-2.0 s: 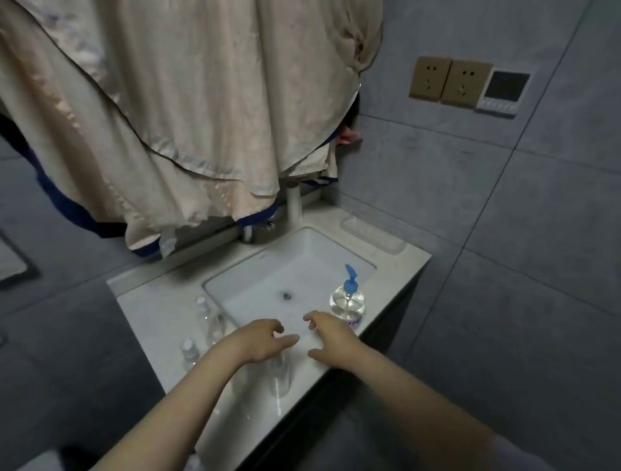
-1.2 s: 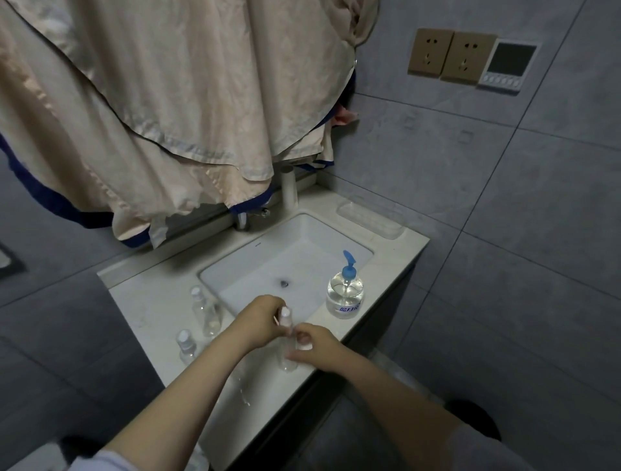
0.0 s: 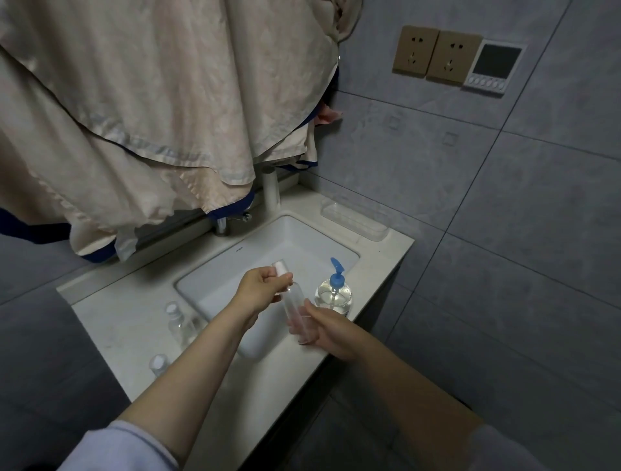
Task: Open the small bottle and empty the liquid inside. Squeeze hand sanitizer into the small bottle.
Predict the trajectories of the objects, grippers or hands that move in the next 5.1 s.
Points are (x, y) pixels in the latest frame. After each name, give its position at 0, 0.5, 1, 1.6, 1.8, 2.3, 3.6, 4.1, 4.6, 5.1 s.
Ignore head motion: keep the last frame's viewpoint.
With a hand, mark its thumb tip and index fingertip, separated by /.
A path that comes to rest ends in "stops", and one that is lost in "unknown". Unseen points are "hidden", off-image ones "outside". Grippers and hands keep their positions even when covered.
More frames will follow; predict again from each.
small clear plastic bottle: (299, 313) (304, 304) (306, 296) (306, 302) (310, 294) (324, 298) (330, 294) (327, 295) (321, 297) (307, 294)
white spray cap with dip tube: (281, 269) (285, 264) (289, 261) (290, 257) (286, 252) (234, 214) (309, 368) (313, 362) stops
left hand: (290, 274)/(289, 281) (294, 266)/(296, 274) (302, 263)/(293, 269) (303, 256)/(292, 263) (300, 250)/(289, 258) (243, 209)/(242, 217) (303, 368)/(320, 346) (309, 314)/(310, 309) (335, 303)/(323, 293) (320, 297)/(312, 293)
right hand: (301, 300)/(289, 310) (303, 293)/(290, 303) (300, 308)/(303, 297) (303, 299)/(297, 304) (302, 306)/(305, 294) (318, 315)/(320, 300) (323, 311)/(328, 296) (323, 315)/(339, 298) (319, 322)/(331, 302) (344, 266)/(346, 264)

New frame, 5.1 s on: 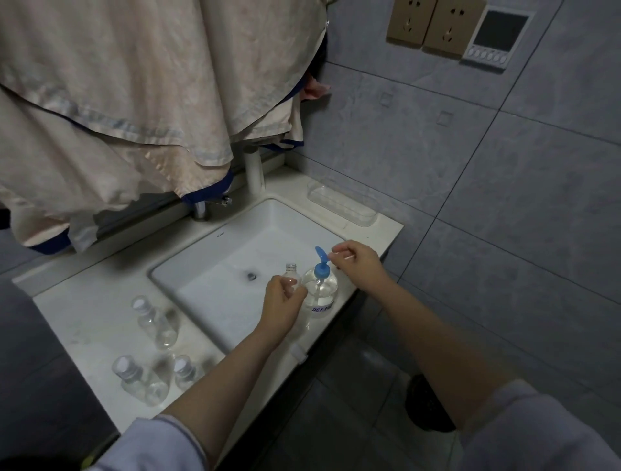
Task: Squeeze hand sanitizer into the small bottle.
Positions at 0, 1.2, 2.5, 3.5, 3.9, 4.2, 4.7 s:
small clear plastic bottle: (290, 286) (294, 276) (298, 272) stops
left hand: (304, 288)/(296, 284) (306, 280)/(294, 263) (311, 273)/(302, 256) stops
right hand: (330, 255)/(332, 253) (326, 238)/(325, 242) (314, 233)/(320, 216) (317, 234)/(323, 213) stops

